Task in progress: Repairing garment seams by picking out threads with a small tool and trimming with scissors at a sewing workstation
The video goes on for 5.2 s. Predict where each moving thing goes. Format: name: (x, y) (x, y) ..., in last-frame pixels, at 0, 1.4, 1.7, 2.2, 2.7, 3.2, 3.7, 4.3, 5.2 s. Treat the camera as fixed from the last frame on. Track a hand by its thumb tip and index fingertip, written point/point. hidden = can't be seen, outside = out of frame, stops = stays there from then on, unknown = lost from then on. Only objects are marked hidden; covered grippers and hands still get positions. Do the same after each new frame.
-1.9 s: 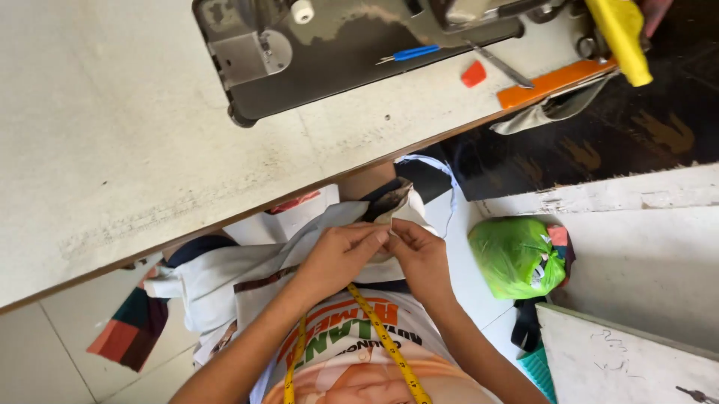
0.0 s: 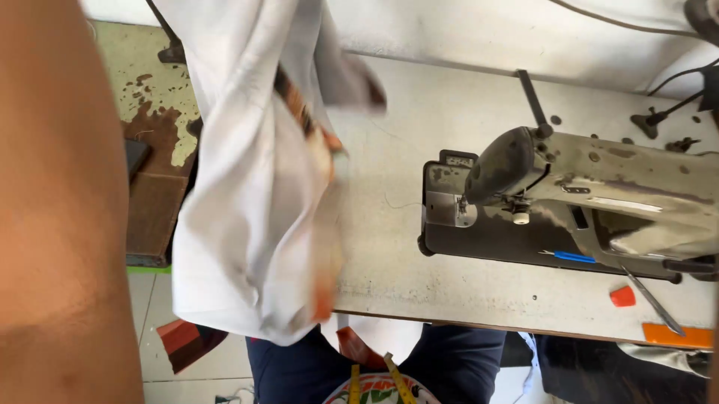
white inside-out printed garment: (264, 168) (320, 168) (318, 167) (317, 167) (309, 163) (305, 183) (307, 193) (306, 192) (299, 182)
left hand: (287, 110)/(287, 111) (390, 203)/(390, 203) (383, 206)/(384, 212) (394, 215)/(390, 208) (329, 179)/(332, 170) (369, 233)/(371, 232) (382, 277)/(386, 270) (384, 277)/(382, 279) (359, 235)/(360, 235)
right hand: (474, 52)/(472, 70) (393, 211)/(390, 207) (391, 214)/(388, 209) (396, 209)/(390, 203) (402, 208)/(399, 206) (391, 234)/(389, 230) (390, 274)/(395, 280) (389, 273)/(391, 279) (410, 239)/(397, 233)

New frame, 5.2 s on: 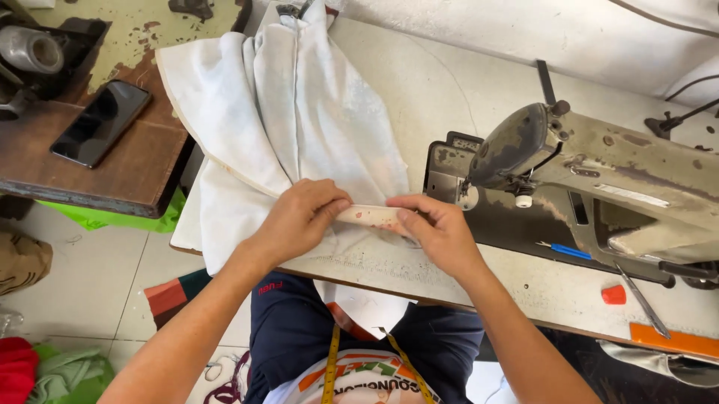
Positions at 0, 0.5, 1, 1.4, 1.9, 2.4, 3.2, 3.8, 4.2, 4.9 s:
left hand: (350, 202)/(351, 203) (382, 217)/(383, 213) (360, 205)/(363, 208) (366, 213)/(366, 191) (354, 225)/(357, 223) (365, 237)/(367, 233) (366, 225)/(370, 226) (363, 204)/(365, 198) (356, 192)/(355, 186) (348, 179)/(361, 171)
right hand: (403, 212)/(390, 205) (396, 212)/(385, 213) (398, 207)/(389, 209) (406, 215)/(399, 221) (381, 230)/(379, 229) (373, 231)/(378, 238) (383, 228)/(386, 232) (408, 206)/(402, 202) (377, 199)/(368, 201) (381, 188)/(371, 188)

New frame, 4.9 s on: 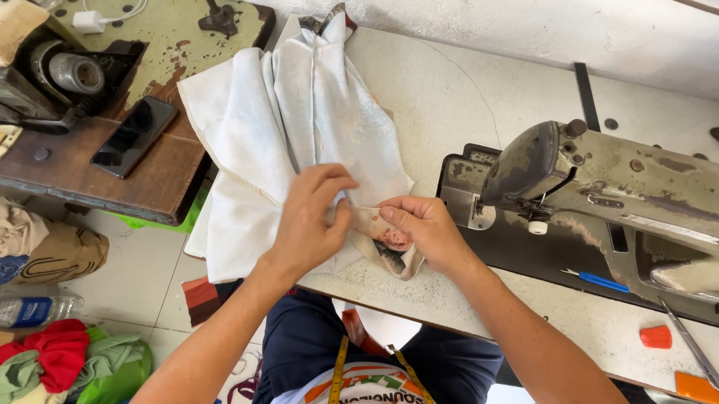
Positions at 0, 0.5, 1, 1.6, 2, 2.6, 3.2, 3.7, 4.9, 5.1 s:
white inside-out printed garment: (298, 151) (300, 152) (296, 154) (298, 151) (285, 158) (283, 160) (287, 159) (288, 155) (295, 162) (296, 163)
left hand: (343, 200)/(356, 193) (356, 196)/(360, 198) (375, 206)/(376, 203) (327, 175)/(326, 173) (356, 203)/(355, 199) (350, 234)/(355, 228) (339, 213)/(341, 212) (363, 225)/(359, 219) (356, 204)/(353, 207) (356, 199)/(353, 200)
right hand: (380, 209)/(371, 208) (395, 205)/(387, 204) (394, 203)/(387, 202) (403, 205)/(396, 205) (379, 217)/(381, 188) (359, 228)/(368, 233) (375, 221)/(381, 224) (372, 220)/(378, 225) (385, 210)/(379, 204) (387, 208)/(380, 207)

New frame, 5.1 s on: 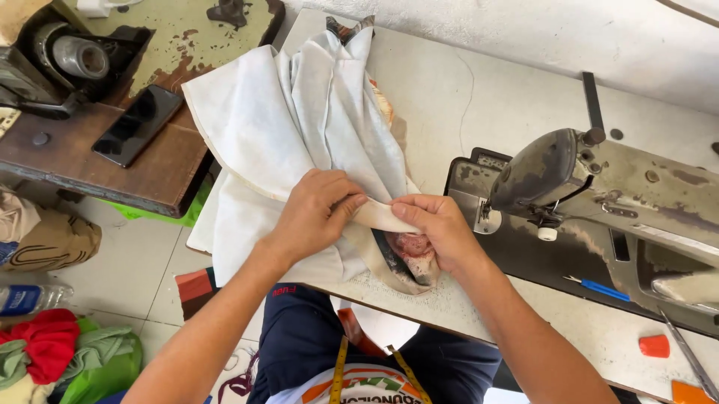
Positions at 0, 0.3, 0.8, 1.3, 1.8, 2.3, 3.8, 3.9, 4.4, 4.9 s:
left hand: (366, 196)/(363, 197) (378, 206)/(377, 203) (381, 199)/(380, 201) (380, 201)/(379, 200) (381, 206)/(380, 204) (377, 202)/(379, 198) (363, 196)/(370, 184) (364, 202)/(371, 187) (364, 200)/(364, 194) (360, 190)/(361, 195)
right hand: (395, 206)/(388, 205) (399, 203)/(391, 202) (395, 203)/(386, 203) (395, 201)/(385, 198) (390, 201)/(380, 197) (392, 198)/(383, 195) (395, 195)/(384, 200) (391, 194)/(380, 201) (394, 193)/(382, 202) (369, 207)/(369, 191)

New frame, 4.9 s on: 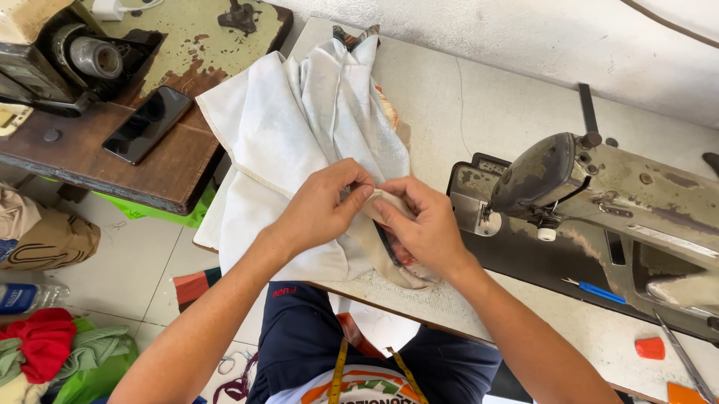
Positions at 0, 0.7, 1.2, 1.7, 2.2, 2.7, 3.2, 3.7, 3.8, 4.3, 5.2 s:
left hand: (369, 190)/(370, 194) (361, 235)/(365, 230) (358, 225)/(359, 227) (343, 210)/(341, 205) (364, 207)/(374, 207) (371, 209)/(382, 205) (374, 210)/(376, 205) (375, 205)/(367, 213) (366, 200)/(360, 206) (379, 209)/(375, 199) (349, 193)/(348, 200)
right hand: (377, 206)/(378, 190) (372, 223)/(381, 231) (372, 222)/(381, 230) (377, 223)/(381, 230) (389, 211)/(381, 211) (389, 207)/(378, 211) (388, 205)/(376, 211) (389, 209)/(378, 215) (388, 210)/(377, 215) (390, 203)/(377, 208) (389, 212)/(377, 218)

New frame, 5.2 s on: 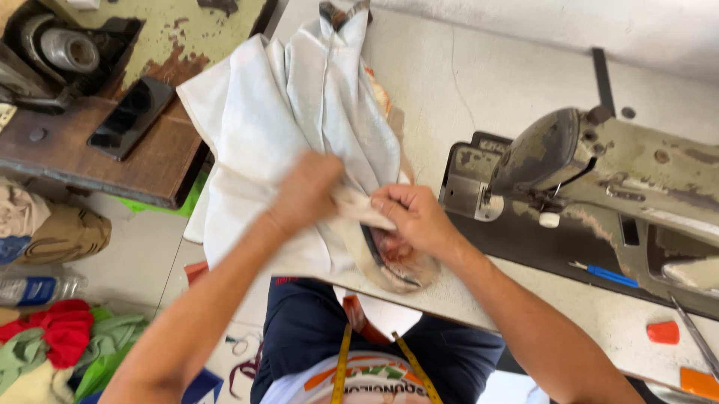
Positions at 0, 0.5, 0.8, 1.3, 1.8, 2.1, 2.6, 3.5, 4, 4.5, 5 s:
white inside-out printed garment: (298, 151) (298, 146) (299, 147) (298, 148) (296, 148) (295, 148) (286, 152) (291, 149) (291, 149) (294, 147) (329, 128)
left hand: (338, 179)/(337, 187) (363, 197)/(364, 192) (364, 193)/(361, 194) (355, 189)/(361, 179) (349, 191)/(354, 197) (347, 194)/(351, 198) (348, 225)/(348, 219) (364, 217)/(363, 212) (368, 217)/(360, 219) (368, 229)/(372, 240) (287, 179)/(283, 159)
right hand: (380, 198)/(368, 205) (378, 193)/(365, 198) (379, 194)/(368, 200) (377, 193)/(364, 197) (370, 208)/(365, 202) (371, 210)/(368, 199) (362, 218)/(369, 221) (367, 211)/(371, 213) (368, 213)/(369, 212) (373, 198)/(374, 194) (333, 250)/(333, 221)

